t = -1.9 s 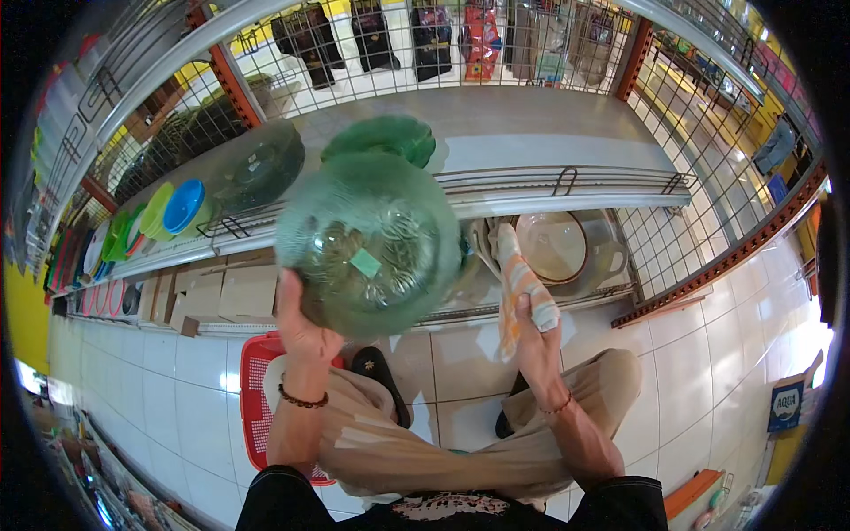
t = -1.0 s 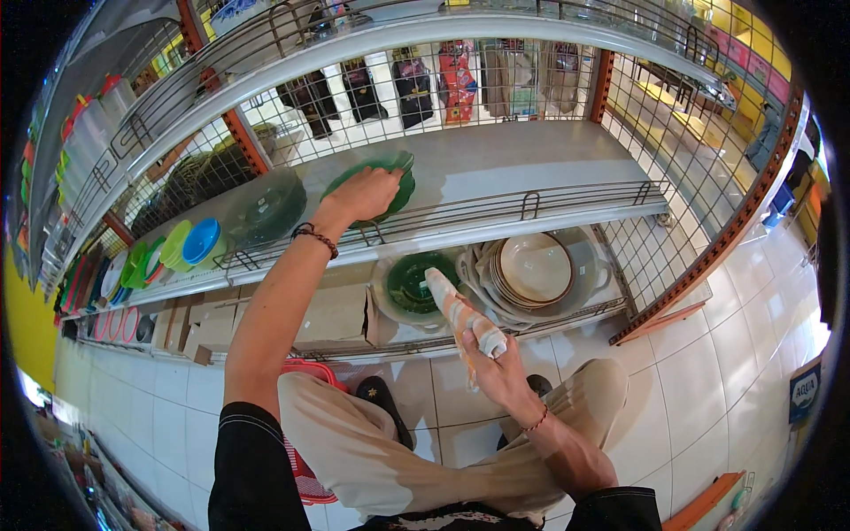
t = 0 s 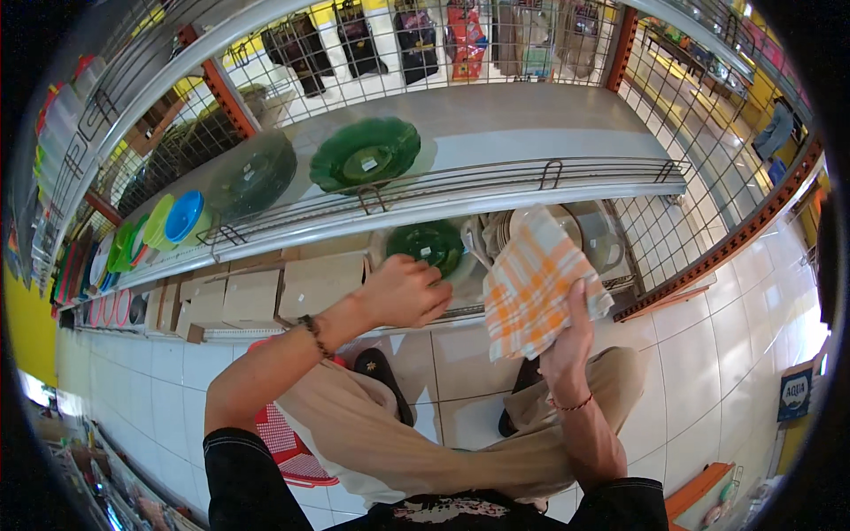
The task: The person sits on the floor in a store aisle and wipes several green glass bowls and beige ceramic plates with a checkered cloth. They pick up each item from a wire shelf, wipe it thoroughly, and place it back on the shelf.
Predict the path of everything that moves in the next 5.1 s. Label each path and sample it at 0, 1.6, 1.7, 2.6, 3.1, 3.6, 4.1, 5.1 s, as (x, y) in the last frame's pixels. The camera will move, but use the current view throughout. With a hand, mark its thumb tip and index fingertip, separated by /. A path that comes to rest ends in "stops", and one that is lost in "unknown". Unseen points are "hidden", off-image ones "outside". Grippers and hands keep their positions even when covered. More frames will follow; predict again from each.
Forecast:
orange and white checkered cloth: (534, 284) (499, 300) (499, 301) (461, 298) (465, 294) (443, 325) (448, 333) (538, 291)
green scalloped glass bowl: (425, 247) (420, 250) (418, 250) (443, 298) (447, 314) (418, 277) (420, 281) (390, 265)
left hand: (439, 296)/(426, 292) (384, 249)/(387, 254) (383, 251)/(386, 256) (394, 300)/(414, 304) (399, 303)/(418, 297) (364, 302)/(388, 292) (351, 296)/(381, 295) (323, 279)/(343, 267)
right hand: (578, 282)/(561, 264) (529, 282)/(511, 271) (527, 281)/(509, 271) (442, 347)/(429, 297) (454, 341)/(439, 290) (440, 369)/(422, 328) (456, 355)/(446, 323) (586, 296)/(575, 271)

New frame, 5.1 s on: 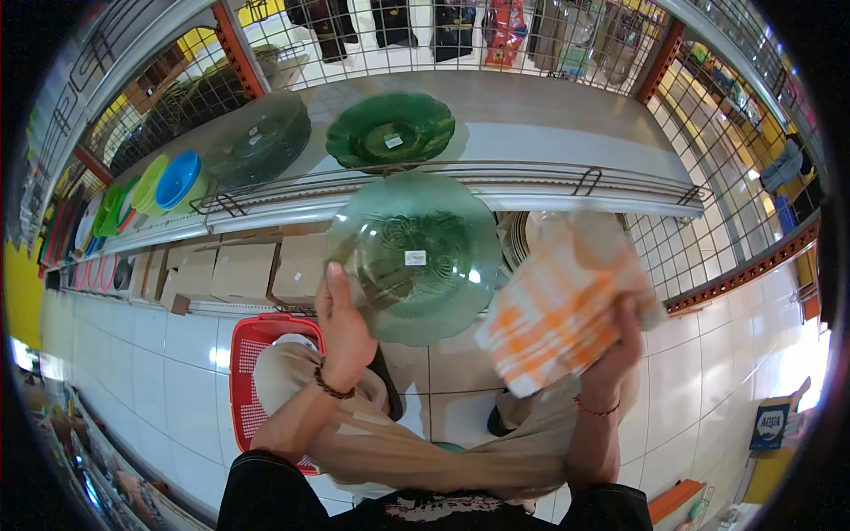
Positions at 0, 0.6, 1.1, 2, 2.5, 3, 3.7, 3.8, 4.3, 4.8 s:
orange and white checkered cloth: (564, 303) (511, 298) (481, 305) (539, 278) (500, 291) (464, 334) (465, 333) (484, 340) (586, 281) (522, 308)
green scalloped glass bowl: (413, 258) (471, 318) (478, 327) (470, 315) (478, 309) (469, 298) (478, 305) (452, 284) (332, 164) (379, 112)
left hand: (337, 267)/(358, 253) (417, 288)/(417, 276) (430, 281)/(418, 265) (424, 275)/(407, 259) (429, 272)/(415, 250) (418, 262)/(400, 228) (427, 267)/(409, 232) (399, 257)/(378, 226) (278, 164)/(260, 149) (331, 97)/(308, 90)
right hand: (611, 314)/(603, 287) (570, 295)/(526, 270) (538, 311)/(494, 295) (604, 293)/(556, 262) (557, 297)/(514, 276) (537, 303)/(487, 297) (528, 296)/(483, 291) (555, 297)/(511, 285) (650, 289)/(626, 255) (580, 282)/(541, 267)

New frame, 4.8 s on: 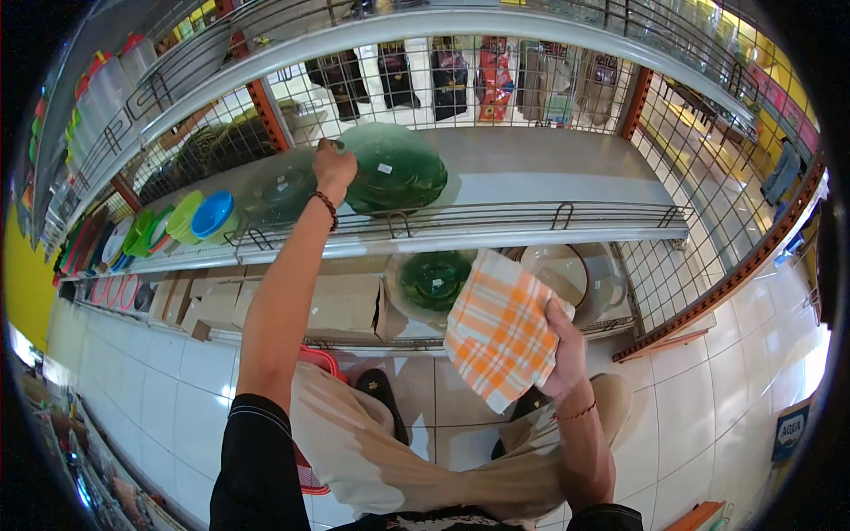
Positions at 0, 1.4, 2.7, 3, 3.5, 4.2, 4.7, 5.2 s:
orange and white checkered cloth: (505, 328) (566, 302) (550, 300) (549, 305) (475, 301) (446, 327) (452, 333) (479, 321)
green scalloped glass bowl: (385, 167) (395, 182) stops
green scalloped glass bowl: (434, 280) (434, 280) (440, 283) (440, 296) (450, 324) (438, 312) (440, 317) (447, 335)
left hand: (345, 154)/(326, 146) (450, 255)/(445, 248) (432, 286)/(434, 283) (427, 288)/(425, 290) (421, 309)/(431, 310) (401, 305)/(415, 304) (393, 307)/(406, 306) (408, 310)/(419, 321)
right hand: (555, 301)/(522, 292) (623, 294)/(595, 273) (599, 293)/(578, 277) (584, 295)/(563, 282) (465, 338)/(467, 297) (436, 375)/(424, 335) (436, 380)/(430, 340) (452, 365)/(452, 322)

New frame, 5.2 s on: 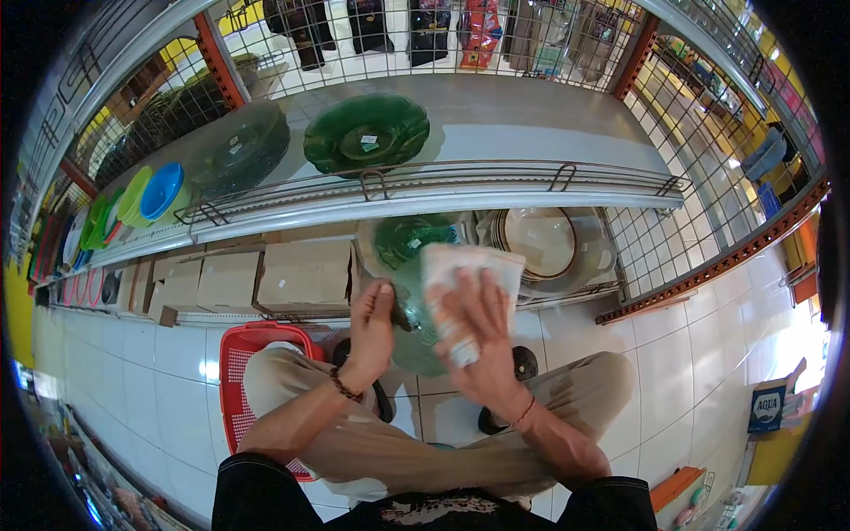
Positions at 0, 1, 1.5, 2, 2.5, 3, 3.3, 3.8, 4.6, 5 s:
orange and white checkered cloth: (471, 295) (479, 338) (487, 298) (471, 292) (440, 376) (445, 374) (451, 369) (530, 279) (466, 378) (443, 369)
green scalloped glass bowl: (436, 312) (433, 291) (430, 296) (453, 340) (444, 299) (465, 306) (477, 314) (442, 314) (423, 290) (429, 292)
left hand: (388, 283)/(401, 294) (364, 280)/(402, 270) (361, 287)/(400, 274) (396, 305)/(432, 306) (388, 325)/(415, 302) (401, 319)/(430, 311) (412, 328)/(440, 312) (402, 302)/(411, 280) (374, 294)/(386, 279) (372, 303)/(388, 287)
right hand: (442, 344)/(441, 297) (494, 365)/(493, 343) (481, 352)/(466, 307) (469, 341)/(451, 314) (442, 366)/(435, 335) (452, 346)/(446, 329) (461, 342)/(455, 322) (521, 316)/(514, 284) (463, 369)/(453, 336) (438, 380)/(430, 352)

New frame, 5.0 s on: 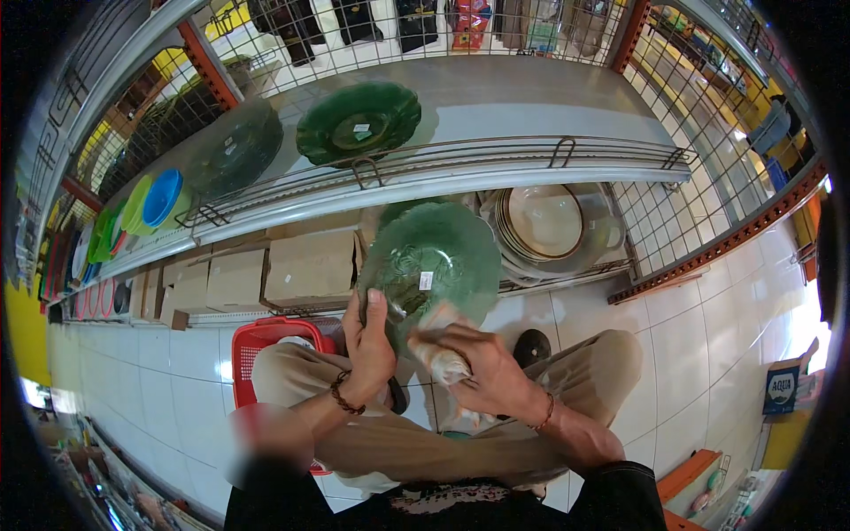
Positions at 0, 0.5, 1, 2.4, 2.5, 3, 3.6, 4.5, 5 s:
orange and white checkered cloth: (446, 356) (417, 323) (550, 252) (456, 329) (441, 360) (448, 371) (453, 375) (448, 377) (446, 377)
green scalloped glass bowl: (429, 279) (458, 282) (439, 294) (421, 277) (404, 264) (297, 136) (346, 114) (357, 123) (357, 123)
left hand: (371, 293)/(388, 276) (404, 312)/(420, 300) (374, 276)/(400, 273) (363, 282)/(378, 264) (329, 284)/(334, 264) (216, 157)/(237, 137) (285, 101)/(295, 110) (358, 124)/(346, 117) (409, 259)/(405, 252)
right hand: (442, 368)/(432, 339) (438, 369)/(418, 331) (530, 296)/(533, 259) (473, 353)/(452, 318) (464, 386)/(429, 360) (476, 387)/(446, 371) (483, 386)/(457, 371) (474, 392)/(452, 376) (470, 386)/(447, 375)

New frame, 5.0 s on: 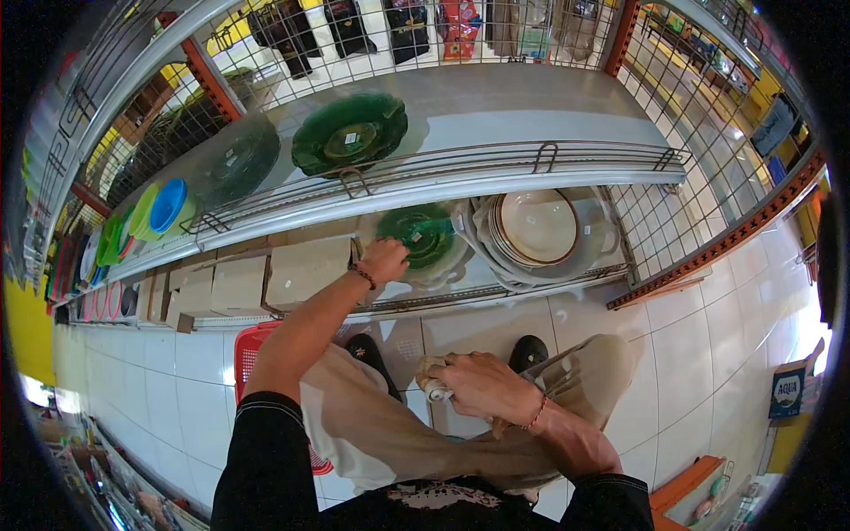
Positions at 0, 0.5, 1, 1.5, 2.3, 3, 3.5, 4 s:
orange and white checkered cloth: (434, 380) (439, 374) (441, 375) (473, 319) (448, 282) (427, 315) (443, 313) (472, 301)
green scalloped glass bowl: (416, 235) (416, 235) (417, 236) (396, 259) (408, 298) (409, 279) (427, 294) (405, 280)
left hand: (406, 266)/(402, 259) (411, 269)/(410, 265) (412, 248)/(413, 243) (365, 235)/(373, 239) (374, 278)/(389, 278) (352, 271)/(369, 265) (386, 284)/(398, 283) (349, 268)/(363, 265)
right hand: (458, 390)/(436, 378) (465, 388)/(443, 371) (470, 391)/(447, 373) (486, 322)/(483, 301) (433, 334)/(421, 285) (421, 363)/(396, 331) (420, 361)/(396, 320) (452, 348)/(445, 306)

